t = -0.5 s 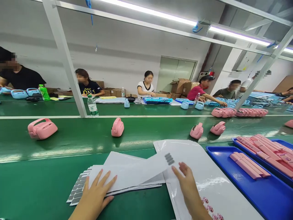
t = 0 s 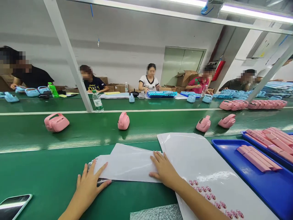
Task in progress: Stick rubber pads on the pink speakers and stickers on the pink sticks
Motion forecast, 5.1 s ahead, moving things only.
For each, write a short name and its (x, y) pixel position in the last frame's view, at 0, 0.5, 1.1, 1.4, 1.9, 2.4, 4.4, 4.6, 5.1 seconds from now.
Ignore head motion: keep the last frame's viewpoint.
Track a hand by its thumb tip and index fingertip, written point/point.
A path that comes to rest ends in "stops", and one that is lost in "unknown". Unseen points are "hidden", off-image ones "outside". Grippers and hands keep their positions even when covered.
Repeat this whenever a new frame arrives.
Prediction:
stack of gray rubber pad sheets: (126, 165) (126, 159) (132, 159) stops
white backing strip with a few gray pads: (129, 167) (127, 161) (130, 163) (127, 178) (124, 193) (120, 194) (121, 188) stops
black smartphone in a pale case: (13, 207) (13, 207) (13, 207) (13, 207) (13, 207) outside hidden (83, 211) (83, 211)
pink speaker with handle: (124, 121) (124, 121) (124, 121) (124, 121) (124, 121) (124, 121) (141, 129) (143, 168) (143, 174)
left hand: (107, 177)/(105, 164) (113, 170)/(102, 160) (102, 178)/(102, 166) (90, 199)/(91, 190) unknown
right hand: (149, 174)/(149, 158) (146, 173)/(147, 151) (137, 173)/(134, 158) (134, 187)/(130, 175) (138, 188)/(129, 182) (115, 217)/(113, 195) (159, 178)/(157, 181) (162, 181)/(157, 181) (167, 176)/(165, 178)

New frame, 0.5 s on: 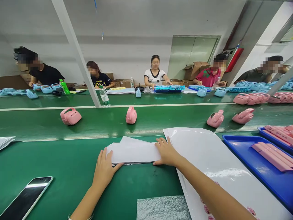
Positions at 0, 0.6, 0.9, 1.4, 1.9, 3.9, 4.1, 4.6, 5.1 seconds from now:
stack of gray rubber pad sheets: (133, 152) (139, 152) stops
white backing strip with a few gray pads: (134, 153) (137, 154) (134, 168) (132, 181) (128, 182) (129, 176) stops
black smartphone in a pale case: (27, 199) (27, 199) (27, 199) (27, 199) (21, 213) hidden (97, 193) stops
pink speaker with handle: (131, 116) (131, 116) (131, 116) (131, 116) (131, 116) (147, 123) (149, 160) (150, 165) (147, 168)
left hand: (121, 161)/(111, 151) (112, 167)/(111, 156) (102, 184)/(102, 177) unknown
right hand: (153, 165)/(153, 145) (144, 164)/(141, 151) (141, 177)/(137, 166) (145, 178)/(136, 172) (124, 201)/(122, 183) (165, 171)/(163, 173) (168, 173)/(163, 173) (174, 168)/(172, 170) (171, 176)/(166, 168)

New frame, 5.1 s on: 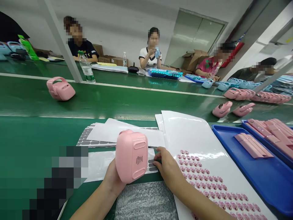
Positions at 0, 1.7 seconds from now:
pink speaker with handle: (132, 156) (140, 177)
left hand: (130, 153)/(130, 154) (141, 157)/(139, 169)
right hand: (158, 163)/(154, 154) (165, 166)/(180, 150)

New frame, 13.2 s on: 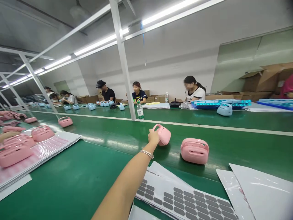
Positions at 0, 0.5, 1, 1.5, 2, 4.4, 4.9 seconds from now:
pink speaker with handle: (162, 135) outside outside outside outside hidden outside
left hand: (158, 129)/(155, 130) (181, 214)/(192, 216) outside outside outside unknown

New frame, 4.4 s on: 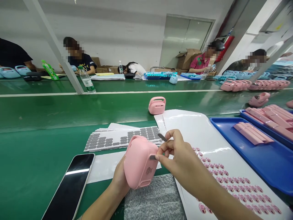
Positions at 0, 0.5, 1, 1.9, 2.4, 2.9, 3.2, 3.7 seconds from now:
large sheet of pink stickers: (211, 162) (211, 162) (211, 162) (211, 162) (211, 162) (210, 162) (201, 166) (203, 166)
pink speaker with handle: hidden (135, 159) (131, 155) (134, 155) (134, 155) (131, 155) (133, 157) (142, 164)
right hand: (160, 154)/(163, 142) (159, 135)/(162, 136) (149, 164)/(148, 172) (146, 167)/(145, 178) (146, 171)/(146, 176) (177, 175)/(184, 158) (184, 204)/(181, 179) (153, 186)/(161, 153)

